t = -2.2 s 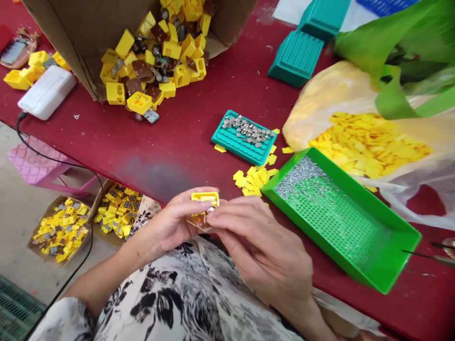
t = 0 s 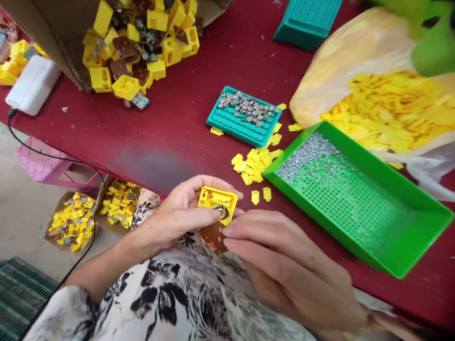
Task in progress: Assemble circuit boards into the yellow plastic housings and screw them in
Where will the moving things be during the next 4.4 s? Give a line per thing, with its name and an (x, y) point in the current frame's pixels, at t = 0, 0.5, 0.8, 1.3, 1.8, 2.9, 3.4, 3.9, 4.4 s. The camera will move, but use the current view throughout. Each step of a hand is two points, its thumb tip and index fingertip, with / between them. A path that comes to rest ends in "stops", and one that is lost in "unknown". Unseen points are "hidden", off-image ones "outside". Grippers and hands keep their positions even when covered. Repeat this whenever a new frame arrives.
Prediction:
yellow plastic housing: (218, 204) (218, 202) (226, 205) (229, 204) (235, 202) (225, 200) (226, 198) (227, 197) (223, 192)
small circuit board: (215, 238) (214, 238) (219, 236) (224, 235) (235, 214) (229, 205) (228, 206) (228, 206) (232, 197)
left hand: (234, 217)/(233, 195) (241, 209)/(231, 189) (238, 213)/(236, 187) (242, 211)/(242, 191) (233, 205)/(242, 188) (234, 228)/(235, 185) (233, 222)/(234, 186) (236, 220)/(234, 183) (240, 212)/(230, 179)
right hand: (239, 247)/(224, 250) (241, 251)/(226, 252) (245, 250)/(232, 250) (245, 250)/(231, 246) (252, 220)/(241, 213) (245, 201)/(230, 198) (246, 205)/(232, 202) (247, 203)/(228, 205) (249, 199)/(245, 194)

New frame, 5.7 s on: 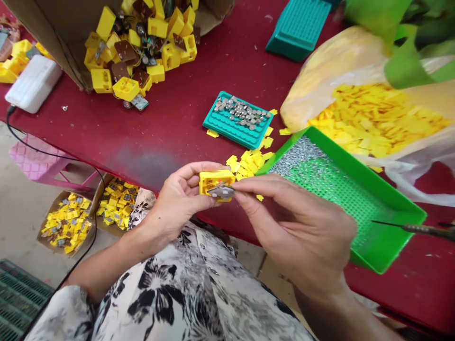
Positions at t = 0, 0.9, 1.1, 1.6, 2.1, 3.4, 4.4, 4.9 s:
yellow plastic housing: (216, 185) (214, 187) (214, 188) (213, 190) (212, 192) (203, 196) (198, 187) (225, 185)
small circuit board: (221, 191) (218, 193) (218, 193) (215, 197) (216, 200) (203, 196) (198, 187) (225, 185)
left hand: (231, 205)/(219, 171) (223, 208)/(223, 168) (221, 210)/(221, 169) (222, 213)/(221, 169) (222, 213)/(222, 169) (207, 194)/(209, 170) (200, 185)/(202, 165) (228, 185)/(227, 165)
right hand: (239, 190)/(231, 192) (232, 186)/(225, 189) (232, 188)/(225, 190) (230, 192)/(221, 197) (232, 194)/(221, 202) (216, 194)/(207, 188) (213, 189)/(209, 183) (268, 219)/(268, 216)

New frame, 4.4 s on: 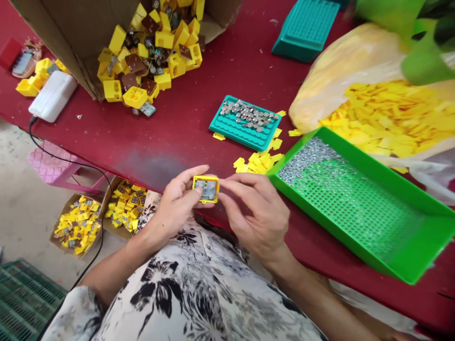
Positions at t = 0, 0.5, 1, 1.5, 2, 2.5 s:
yellow plastic housing: (205, 189) (233, 187) (250, 190) (259, 191) (272, 191) (274, 191)
small circuit board: (205, 189) (233, 187) (250, 190) (259, 191) (271, 192) (274, 192)
left hand: (208, 187)/(210, 168) (236, 187)/(235, 167) (260, 189)/(254, 172) (270, 189)/(261, 175) (281, 187)/(275, 175) (285, 189)/(275, 175)
right hand: (221, 191)/(217, 185) (279, 221)/(279, 219) unknown

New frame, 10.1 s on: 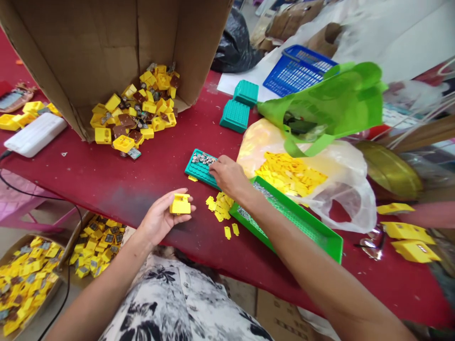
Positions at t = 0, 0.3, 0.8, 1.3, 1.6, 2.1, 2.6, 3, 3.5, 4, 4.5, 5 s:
yellow plastic housing: (181, 204) (182, 203) (182, 204) (184, 204) (184, 204) (184, 210) (184, 216) (185, 213) (183, 208) (184, 205) (183, 206) (179, 208)
left hand: (176, 194)/(186, 191) (176, 195)/(184, 188) (180, 195)/(185, 189) (178, 195)/(186, 189) (179, 195)/(187, 190) (183, 195)/(189, 203) (185, 199)/(192, 209) (180, 200)/(195, 202) (179, 195)/(191, 197) (182, 197)/(186, 190) (182, 198)/(187, 189) (184, 203)/(183, 191)
right hand: (211, 169)/(209, 175) (195, 185)/(194, 188) (187, 194)/(188, 200) (192, 198)/(191, 191) (190, 199)/(189, 195) (190, 203)/(181, 204) (186, 204)/(184, 211) (221, 167)/(217, 167) (213, 169)/(213, 174) (187, 199)/(187, 201) (184, 201)/(190, 201) (199, 203)/(204, 202)

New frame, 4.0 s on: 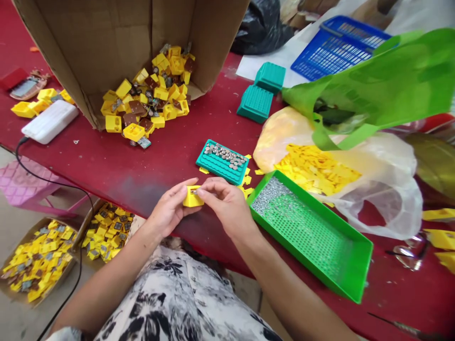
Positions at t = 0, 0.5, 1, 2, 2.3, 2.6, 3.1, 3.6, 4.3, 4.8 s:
yellow plastic housing: (193, 196) (192, 197) (188, 199) (205, 203) (205, 201) (202, 206) (184, 197) (190, 203) (183, 200) (183, 198)
yellow battery cover: hidden hidden hidden hidden hidden hidden hidden hidden (207, 196) (189, 197)
left hand: (191, 188)/(196, 181) (191, 189)/(197, 181) (194, 194)/(193, 182) (213, 201)/(206, 188) (216, 198)/(211, 186) (209, 201)/(205, 188) (190, 193)/(187, 180) (196, 199)/(194, 187) (191, 201)/(186, 183) (191, 204)/(188, 182)
right hand: (197, 190)/(197, 193) (193, 192)/(199, 193) (210, 195)/(215, 194) (205, 213)/(213, 203) (201, 212)/(202, 207) (215, 202)/(217, 208) (231, 197)/(228, 199) (238, 192)/(232, 195) (205, 192)/(197, 192) (192, 194)/(190, 193)

